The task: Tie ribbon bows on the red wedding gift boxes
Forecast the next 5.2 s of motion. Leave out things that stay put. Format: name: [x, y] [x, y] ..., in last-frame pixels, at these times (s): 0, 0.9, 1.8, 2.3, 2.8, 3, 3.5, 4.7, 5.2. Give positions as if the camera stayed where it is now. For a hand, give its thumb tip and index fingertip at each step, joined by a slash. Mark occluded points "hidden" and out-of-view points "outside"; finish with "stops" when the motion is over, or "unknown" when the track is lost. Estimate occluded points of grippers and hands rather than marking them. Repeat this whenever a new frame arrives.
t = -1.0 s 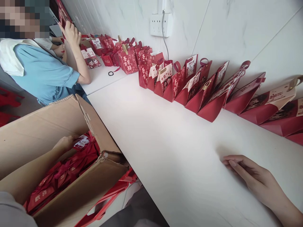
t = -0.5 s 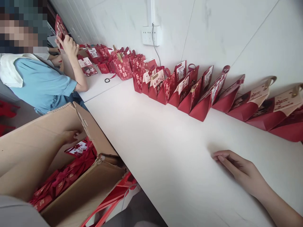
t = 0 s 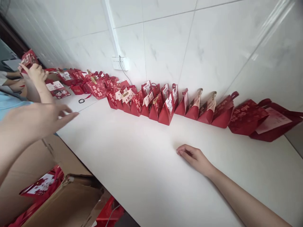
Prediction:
red gift box with ribbon bow and gold rope handles: hidden hidden hidden hidden hidden [133, 72] [164, 108] [178, 154] [185, 158]
right hand: [180, 151]/[178, 154] [180, 150]/[177, 153] [180, 148]/[177, 152] [179, 148]/[176, 151] [181, 146]/[176, 149] [182, 147]/[177, 149] [185, 143]/[181, 142] [194, 148]/[193, 152] [198, 139]/[197, 147]

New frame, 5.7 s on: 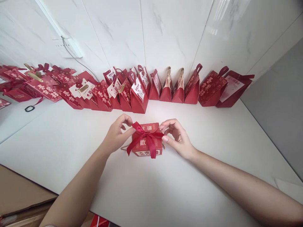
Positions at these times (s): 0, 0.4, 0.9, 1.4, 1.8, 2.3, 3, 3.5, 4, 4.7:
red gift box with ribbon bow and gold rope handles: [147, 140] [147, 139] [150, 140] [154, 143] [154, 144] [155, 145] [156, 146] [155, 147] stops
left hand: [135, 126]/[133, 125] [136, 141]/[129, 149] [140, 142]/[129, 148] [142, 145]/[134, 153] [143, 147]/[136, 156] [141, 153]/[138, 160] [139, 157]/[139, 162] [135, 169]/[132, 167] [135, 130]/[137, 121] [145, 141]/[141, 149]
right hand: [163, 136]/[163, 129] [160, 141]/[158, 130] [161, 136]/[168, 143] [163, 127]/[162, 137] [165, 126]/[159, 133] [164, 130]/[170, 141] [166, 130]/[172, 143] [166, 129]/[166, 141] [174, 125]/[179, 133] [175, 155]/[171, 161]

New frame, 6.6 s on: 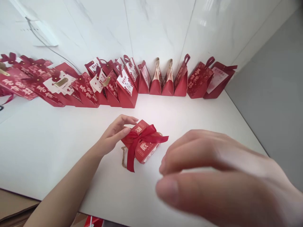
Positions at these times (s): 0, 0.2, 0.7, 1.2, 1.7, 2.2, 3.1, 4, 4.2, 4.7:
red gift box with ribbon bow and gold rope handles: [142, 142] [142, 141] [143, 143] [143, 120] [145, 117] [141, 116] [141, 113] [138, 116] [140, 115] [141, 114]
left hand: [128, 128]/[133, 125] [125, 142]/[132, 115] [133, 149]/[138, 127] [134, 137]/[138, 122] [136, 134]/[137, 129] [132, 124]/[132, 121] [131, 124]/[135, 120] [126, 120]/[133, 115] [128, 119]/[137, 116] [129, 120]/[137, 119]

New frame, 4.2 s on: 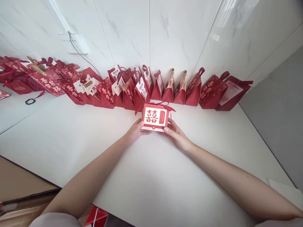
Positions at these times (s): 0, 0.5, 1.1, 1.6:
red gift box with ribbon bow and gold rope handles: [155, 117] [156, 117] [158, 124] [165, 116]
left hand: [145, 120]/[150, 119] [145, 121]/[150, 122] [142, 119]/[151, 122] [153, 131]/[155, 133]
right hand: [164, 127]/[162, 117] [165, 126]/[163, 117] [169, 124]/[160, 119] [182, 114]/[161, 117]

